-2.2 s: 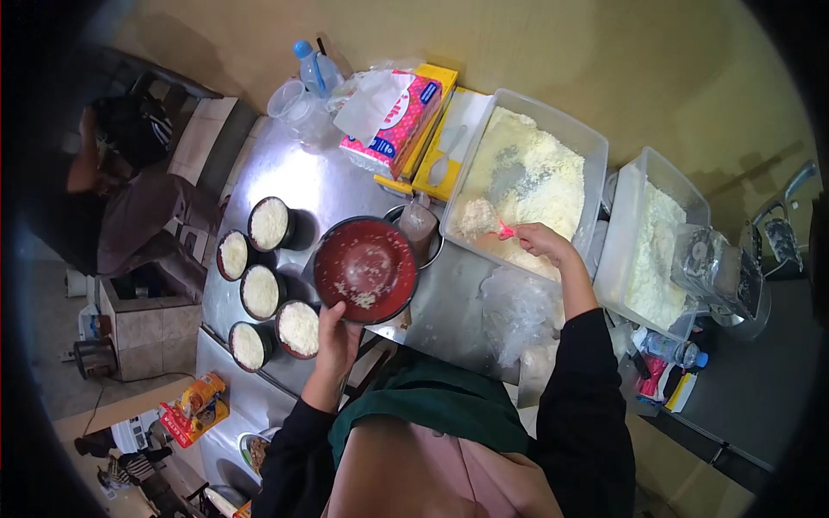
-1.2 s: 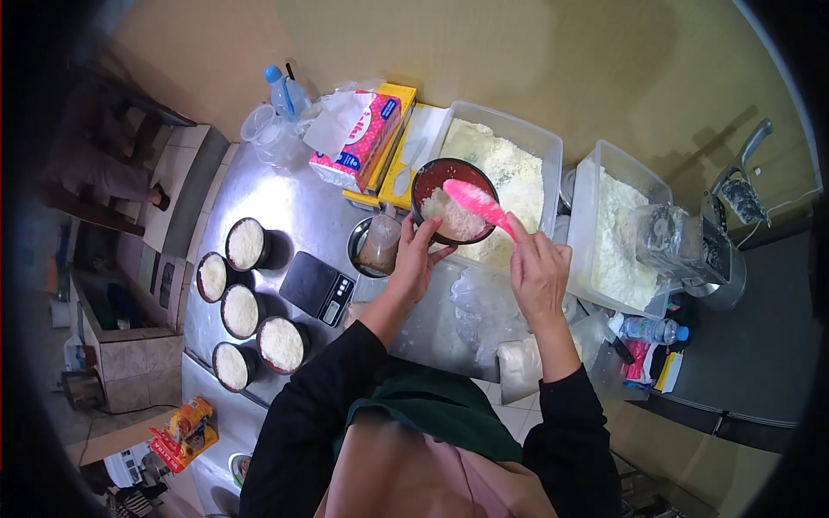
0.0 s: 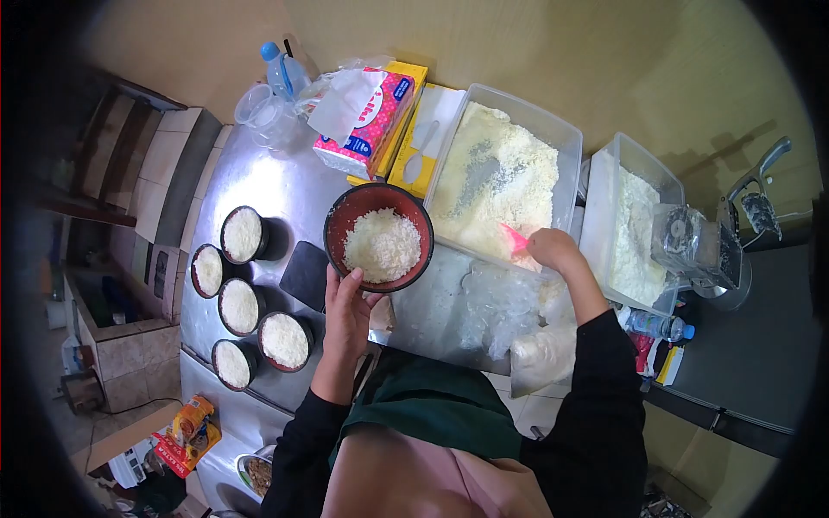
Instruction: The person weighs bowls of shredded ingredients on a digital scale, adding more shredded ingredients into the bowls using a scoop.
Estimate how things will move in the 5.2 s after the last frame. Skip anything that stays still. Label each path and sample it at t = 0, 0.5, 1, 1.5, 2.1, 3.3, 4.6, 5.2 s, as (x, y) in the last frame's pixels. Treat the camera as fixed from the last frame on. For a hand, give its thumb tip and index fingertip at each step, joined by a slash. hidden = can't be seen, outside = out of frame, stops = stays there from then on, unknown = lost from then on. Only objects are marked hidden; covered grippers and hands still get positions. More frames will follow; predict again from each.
red and black bowl: (378, 238) (408, 220) (494, 178) (448, 195) (392, 235) (468, 187) (446, 185) (457, 179)
pink plastic scoop: (516, 240) (490, 218) (534, 166) (537, 172) (474, 190) (544, 168) (487, 242) (531, 197)
left hand: (356, 269)/(352, 247) (392, 249)/(371, 228) (476, 192)/(464, 184) (425, 219)/(420, 202) (366, 267)/(366, 244) (447, 203)/(444, 195) (427, 208)/(418, 192) (440, 198)/(426, 185)
right hand: (531, 245)/(537, 249) (503, 226)/(498, 236) (563, 210)/(561, 189) (551, 188)/(555, 184) (490, 207)/(489, 202) (573, 194)/(563, 188) (495, 246)/(496, 247) (550, 209)/(544, 211)

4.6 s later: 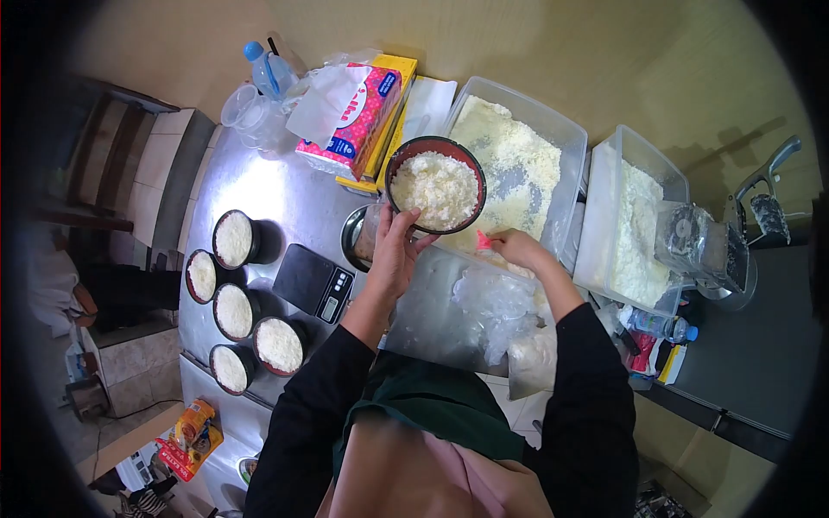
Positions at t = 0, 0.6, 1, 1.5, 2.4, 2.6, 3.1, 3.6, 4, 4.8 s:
red and black bowl: (435, 185) (445, 179) (494, 178) (458, 181) (425, 187) (469, 183) (509, 187) (513, 194) (509, 189) (297, 280)
pink plastic scoop: (483, 241) (528, 195) (533, 163) (530, 186) (514, 195) (544, 172) (529, 183) (524, 191) (550, 175) (511, 187)
left hand: (414, 211)/(406, 193) (428, 201)/(415, 186) (471, 196)/(476, 190) (433, 206)/(441, 196) (405, 214)/(402, 199) (445, 204)/(448, 199) (485, 208)/(487, 200) (489, 212)/(490, 199) (485, 212)/(490, 208) (288, 315)/(299, 296)
right hand: (491, 245)/(493, 246) (548, 208)/(541, 209) (562, 216)/(559, 182) (546, 209)/(550, 198) (533, 211)/(521, 207) (570, 203)/(559, 191) (562, 233)/(556, 192) (566, 234)/(558, 194) (577, 231)/(573, 192) (522, 228)/(526, 204)

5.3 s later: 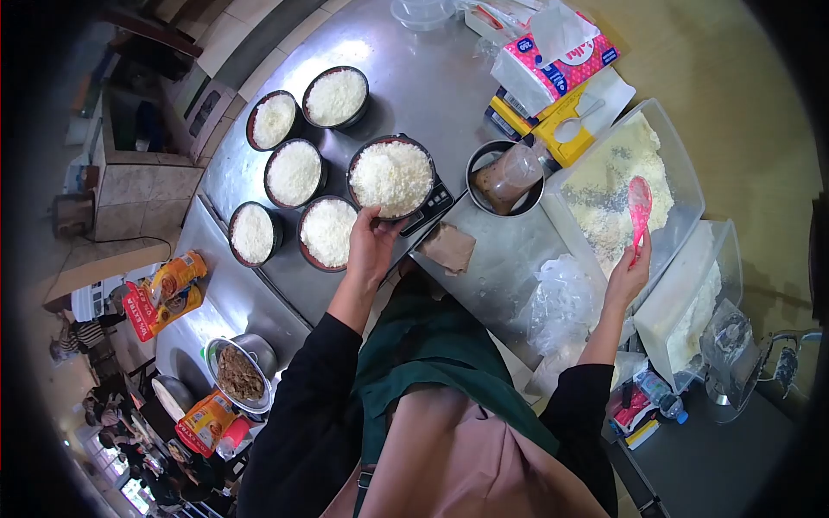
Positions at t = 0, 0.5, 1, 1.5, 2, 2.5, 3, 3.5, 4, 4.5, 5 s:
pink plastic scoop: (640, 208) (636, 210) (634, 208) (651, 207) (421, 169) (408, 178) (420, 172) (470, 158) (648, 248) (442, 177) (402, 156)
left hand: (374, 208)/(384, 201) (381, 211)/(386, 204) (411, 292)/(425, 280) (405, 291)/(419, 282) (335, 231)/(332, 205) (322, 232)/(318, 209) (317, 229)/(315, 206) (306, 218)/(303, 193) (307, 202)/(304, 177) (300, 216)/(296, 193) (299, 223)/(294, 203)
right hand: (632, 248)/(646, 231) (630, 247)/(643, 229) (629, 245)/(641, 228) (642, 245)/(650, 230) (452, 199)/(451, 173) (429, 199)/(426, 177) (443, 201)/(442, 183) (496, 208)/(494, 184) (651, 282)/(659, 259) (478, 212)/(476, 186) (434, 186)/(425, 155)

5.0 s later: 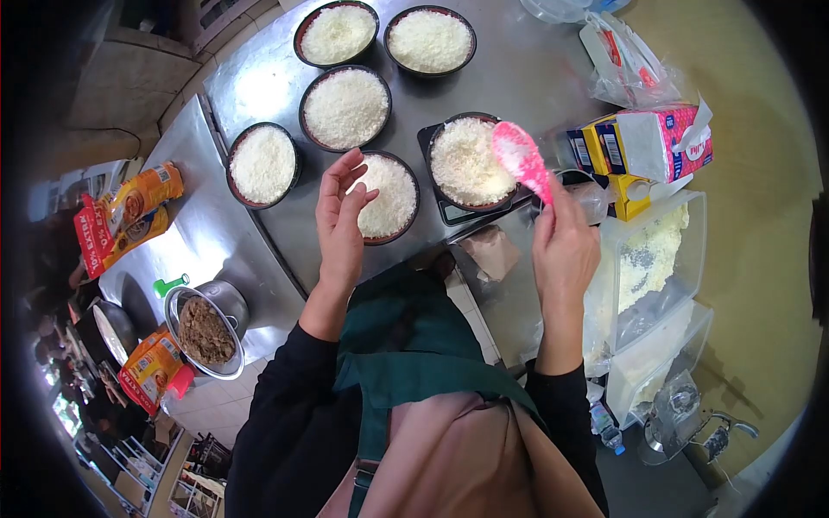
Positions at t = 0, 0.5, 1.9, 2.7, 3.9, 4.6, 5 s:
pink plastic scoop: (523, 161) (503, 172) (516, 170) (667, 301) (499, 160) stops
right hand: (545, 209)/(551, 174) (526, 205)/(528, 180) (540, 217)/(534, 195) (652, 335)/(663, 323) (519, 203)/(525, 181) (515, 198)/(524, 178) (528, 200)/(523, 187)

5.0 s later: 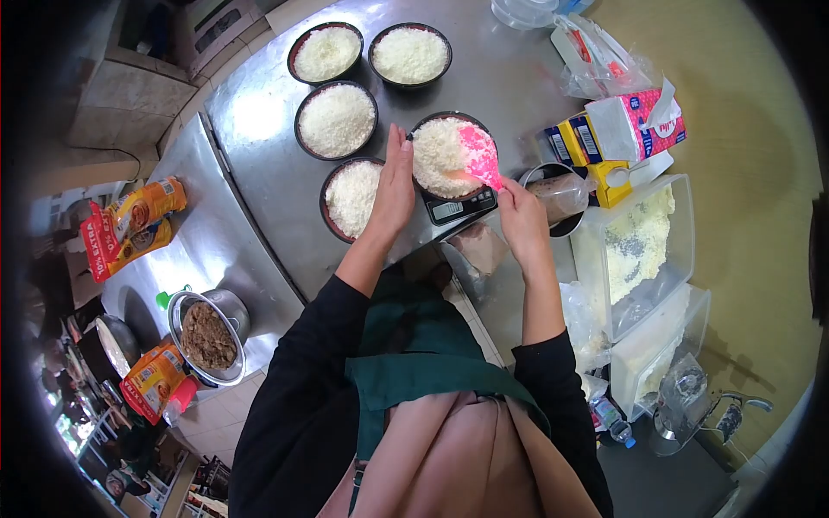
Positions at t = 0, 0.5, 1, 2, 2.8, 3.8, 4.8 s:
pink plastic scoop: (479, 158) (485, 158) (488, 158) (629, 237) (474, 171) (485, 170) (658, 265)
right hand: (506, 190)/(502, 180) (511, 195)/(502, 183) (515, 199)/(503, 186) (634, 286)/(634, 269) (494, 195)/(493, 191) (505, 201)/(505, 189) (645, 311)/(654, 293)

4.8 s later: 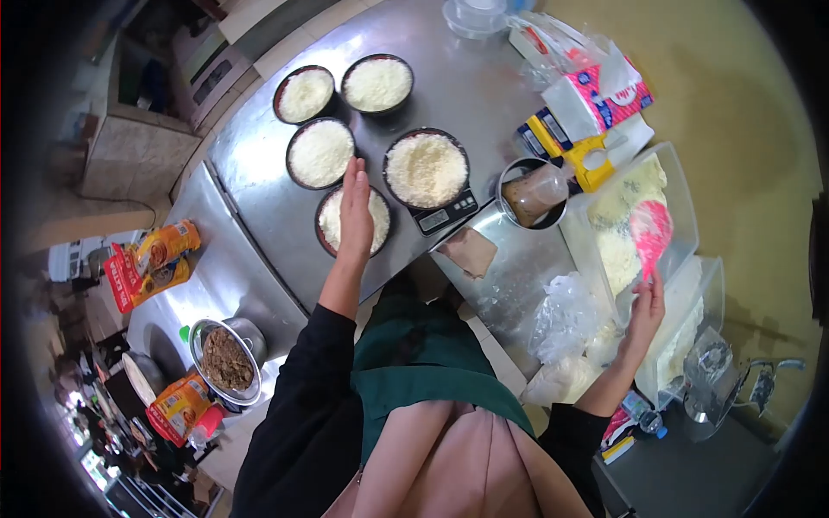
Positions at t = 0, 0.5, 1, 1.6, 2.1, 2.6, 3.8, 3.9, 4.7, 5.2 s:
red and black bowl: (426, 170) (426, 170) (426, 170) (426, 170) (425, 171) (429, 172) (265, 242) (264, 248) (277, 230) (283, 226)
pink plastic scoop: (650, 237) (415, 158) (443, 159) (443, 184) (446, 178) (432, 165) (271, 227) (253, 231) (413, 185) (633, 276)
right hand: (645, 287)/(652, 268) (465, 186)/(444, 157) (481, 195)/(469, 162) (475, 223)/(472, 190) (472, 217)/(470, 186) (468, 203)/(463, 174) (332, 244)/(301, 221) (312, 239)/(280, 218) (459, 247)/(441, 219) (634, 302)/(633, 293)

